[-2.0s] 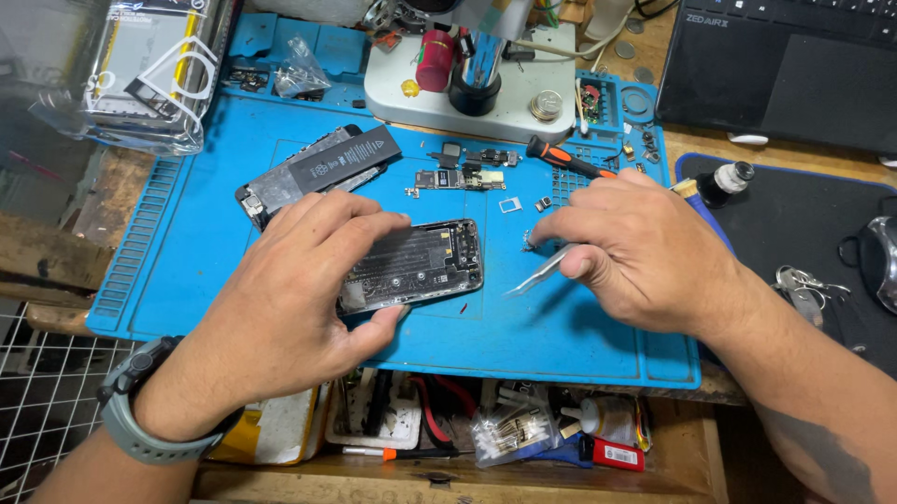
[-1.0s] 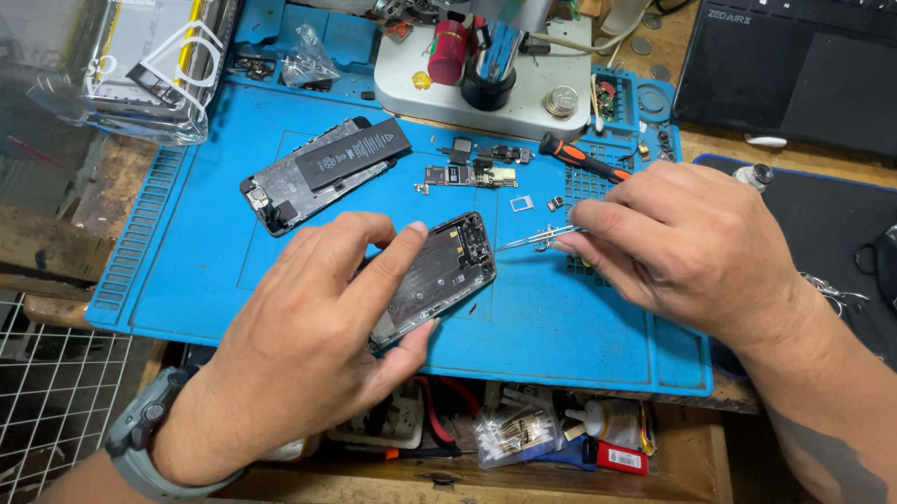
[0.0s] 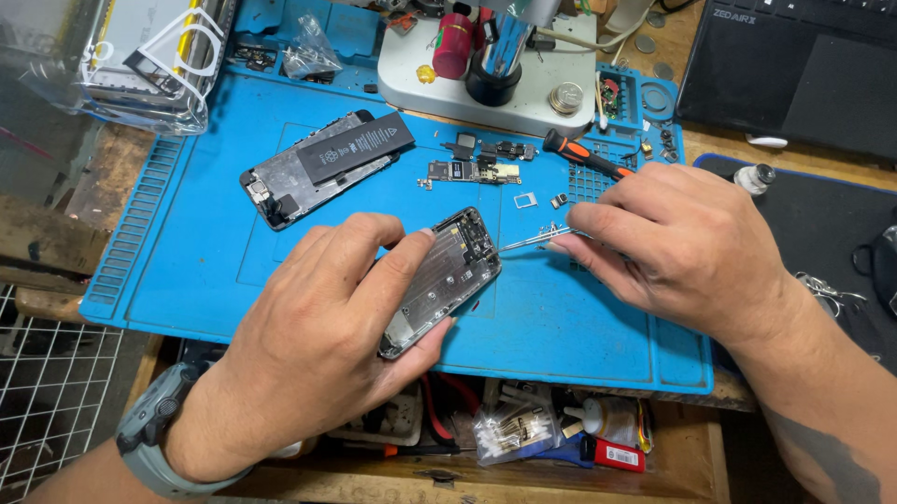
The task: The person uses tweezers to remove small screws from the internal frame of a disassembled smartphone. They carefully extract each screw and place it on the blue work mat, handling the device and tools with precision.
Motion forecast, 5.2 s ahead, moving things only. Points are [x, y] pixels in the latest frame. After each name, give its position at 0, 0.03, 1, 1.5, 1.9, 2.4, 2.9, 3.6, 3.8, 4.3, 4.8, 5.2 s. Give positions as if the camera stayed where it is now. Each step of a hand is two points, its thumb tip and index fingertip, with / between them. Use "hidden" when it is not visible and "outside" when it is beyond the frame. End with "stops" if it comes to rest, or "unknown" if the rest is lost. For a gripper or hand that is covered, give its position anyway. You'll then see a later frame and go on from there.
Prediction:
opened smartphone housing frame: [436, 284] [436, 284] [450, 289] [455, 299] [463, 306] [464, 305] [446, 289] [443, 283] [443, 282] [447, 285] [451, 292] [452, 295]
left hand: [441, 330]/[426, 235] [440, 331]/[425, 235] [475, 337]/[435, 239] [474, 343]/[458, 261] [479, 343]/[465, 278] [476, 343]/[462, 281] [473, 335]/[440, 243] [468, 326]/[430, 233] [469, 328]/[431, 235] [472, 332]/[439, 242] [476, 334]/[445, 251] [476, 337]/[448, 256]

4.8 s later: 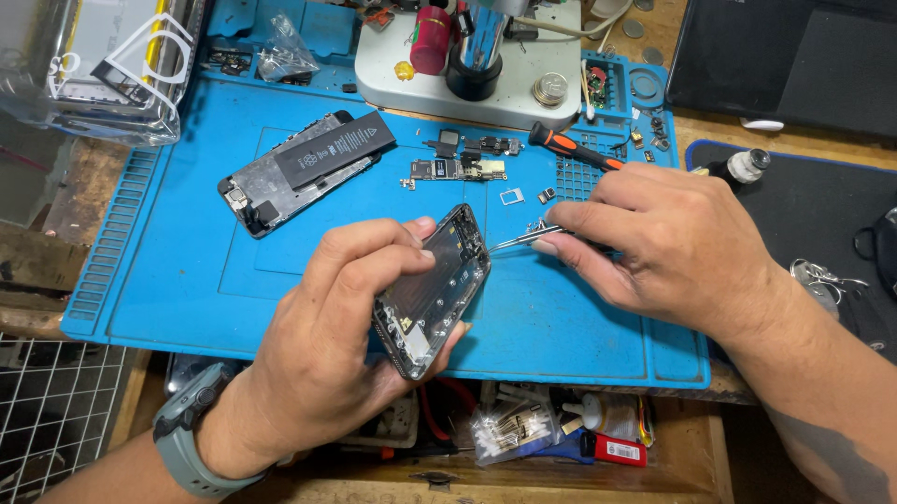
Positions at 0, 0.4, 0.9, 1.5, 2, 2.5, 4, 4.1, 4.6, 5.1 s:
opened smartphone housing frame: [430, 291] [431, 294] [424, 292] [415, 308] stops
metal tweezers: [544, 232] [540, 232] [536, 237] [511, 259] [511, 263] [508, 259] [508, 260] [507, 257] [500, 259] [503, 265]
left hand: [458, 333]/[420, 250] [458, 335]/[424, 256] [451, 337]/[414, 248] [448, 349]/[384, 197] [440, 346]/[409, 203] [437, 337]/[414, 202] [433, 339]/[418, 224] [434, 340]/[418, 226] [439, 340]/[421, 231] [436, 342]/[423, 246]
right hand: [547, 245]/[561, 223] [542, 244]/[556, 219] [575, 253]/[520, 222] [541, 273]/[518, 247] [532, 275]/[515, 254] [528, 270]/[511, 250] [526, 272]/[512, 254] [523, 269]/[512, 252] [521, 272]/[503, 254] [535, 268]/[505, 252]

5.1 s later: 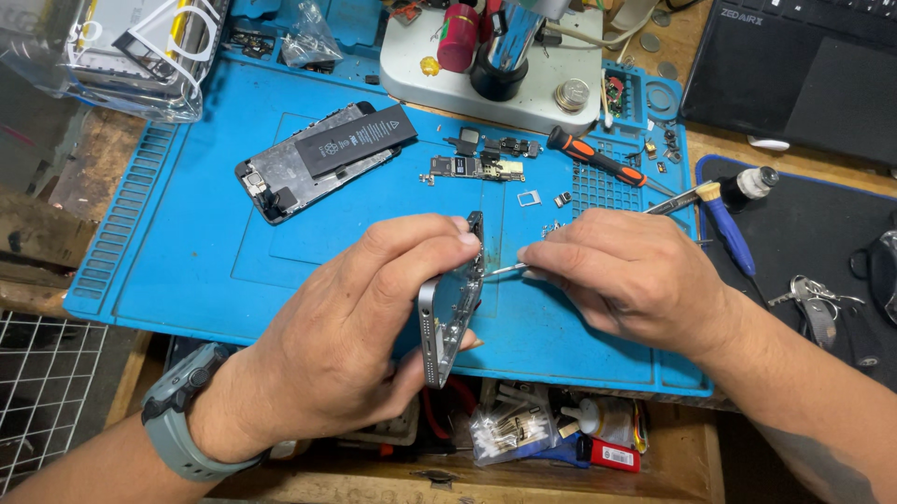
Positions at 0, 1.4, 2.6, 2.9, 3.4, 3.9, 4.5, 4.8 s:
opened smartphone housing frame: [451, 298] [464, 332] [432, 289] [416, 277] [413, 276] [413, 274] [429, 313] [439, 328]
metal tweezers: [526, 266] [538, 277] [539, 278] [539, 276] [552, 274] [548, 273] [545, 273] [552, 271]
left hand: [464, 339]/[466, 241] [481, 372]/[484, 284] [457, 334]/[435, 221] [426, 326]/[419, 206] [408, 329]/[418, 228] [409, 327]/[415, 227] [444, 359]/[409, 264] [476, 407]/[417, 275]
right hand: [556, 271]/[530, 253] [573, 287]/[544, 263] [552, 287]/[538, 260] [546, 287]/[538, 262] [552, 289]/[556, 261] [549, 289]/[553, 261] [555, 291]/[551, 262] [556, 285]/[553, 257]

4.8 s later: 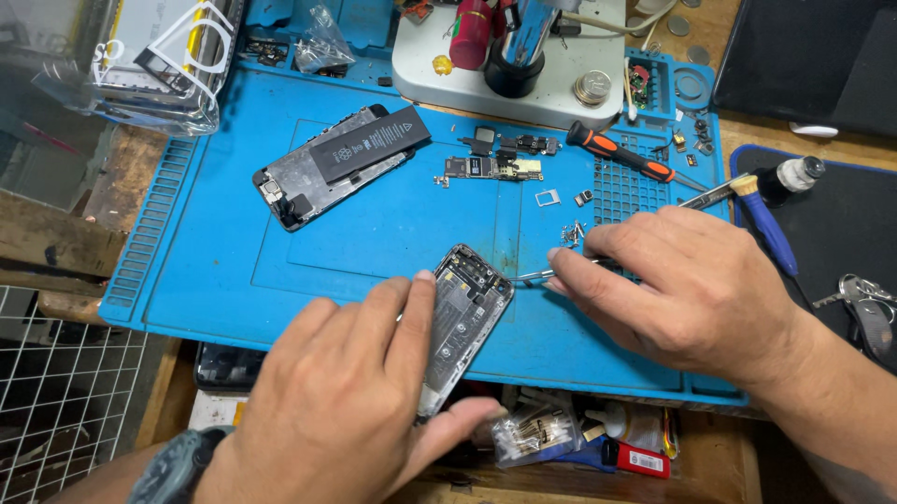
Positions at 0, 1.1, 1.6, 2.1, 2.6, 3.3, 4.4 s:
opened smartphone housing frame: [444, 333] [482, 356] [482, 353] [481, 353] [482, 353] [486, 352] [481, 347]
metal tweezers: [562, 272] [560, 256] [555, 262] [553, 258] [553, 260] [573, 246] [560, 254]
left hand: [483, 414]/[420, 280] [472, 404]/[478, 368] [473, 409]/[471, 379] [474, 408]/[469, 381] [479, 405]/[470, 378] [480, 397]/[484, 350] [467, 378]/[477, 337]
right hand: [567, 286]/[563, 258] [585, 273]/[543, 254] [560, 268]/[515, 266] [572, 274]/[521, 257] [573, 270]/[527, 256] [587, 261]/[545, 244] [567, 252]/[529, 252]

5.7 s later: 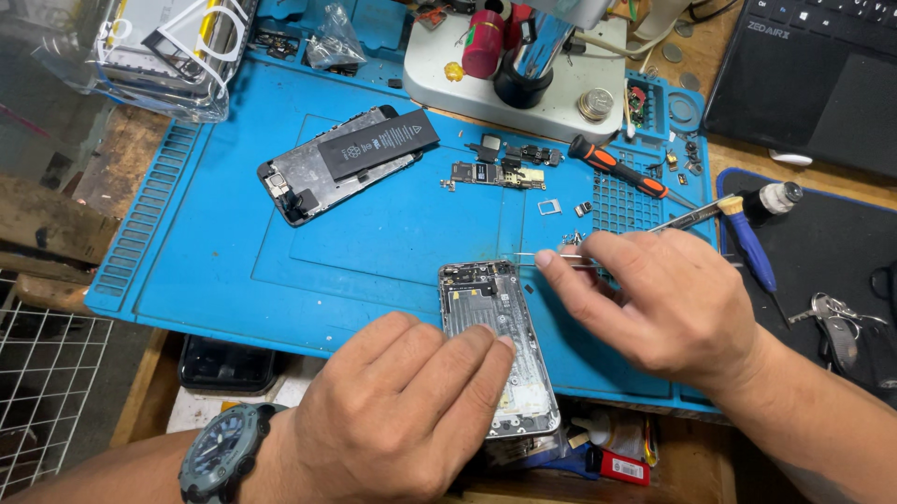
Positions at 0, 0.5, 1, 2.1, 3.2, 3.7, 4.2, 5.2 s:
opened smartphone housing frame: [495, 346] [493, 344] [495, 350] [490, 348] [488, 350] [488, 350] [488, 349] [476, 351]
metal tweezers: [569, 259] [565, 254] [571, 258] [566, 265] [551, 269] [549, 270] [550, 269] [549, 277]
left hand: [480, 382]/[494, 337] [479, 378]/[495, 333] [474, 399]/[492, 344] [479, 398]/[490, 354] [525, 453]/[488, 365] [524, 455]/[488, 364] [522, 451]/[486, 368] [496, 457]/[473, 377]
right hand: [577, 272]/[539, 258] [578, 278]/[537, 253] [582, 277]/[543, 254] [566, 284]/[548, 267] [564, 282]/[550, 265] [560, 287]/[549, 269] stops

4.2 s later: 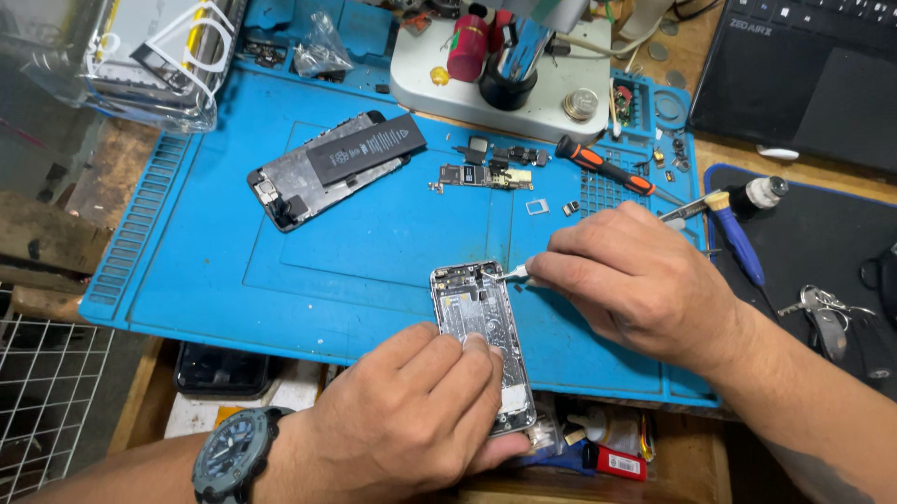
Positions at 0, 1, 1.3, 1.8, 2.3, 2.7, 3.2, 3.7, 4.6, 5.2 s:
metal tweezers: [540, 269] [539, 276] [543, 276] [543, 281] [550, 273] [549, 274] [547, 274] [545, 275] [558, 265] [544, 266]
left hand: [515, 449]/[479, 367] [490, 454]/[466, 376] [497, 392]/[464, 282] [493, 386]/[473, 266] [492, 388]/[480, 273] [496, 387]/[481, 294] [496, 390]/[479, 296] [498, 413]/[475, 291] [498, 410]/[480, 291] [501, 418]/[477, 294]
right hand: [550, 287]/[537, 269] [550, 288]/[539, 269] [557, 288]/[543, 271] [561, 291]/[544, 273] [552, 288]/[558, 265] [547, 290]/[551, 266] [549, 293]/[547, 271] [571, 305]/[545, 273] [563, 280]/[554, 261] [553, 283]/[538, 262]

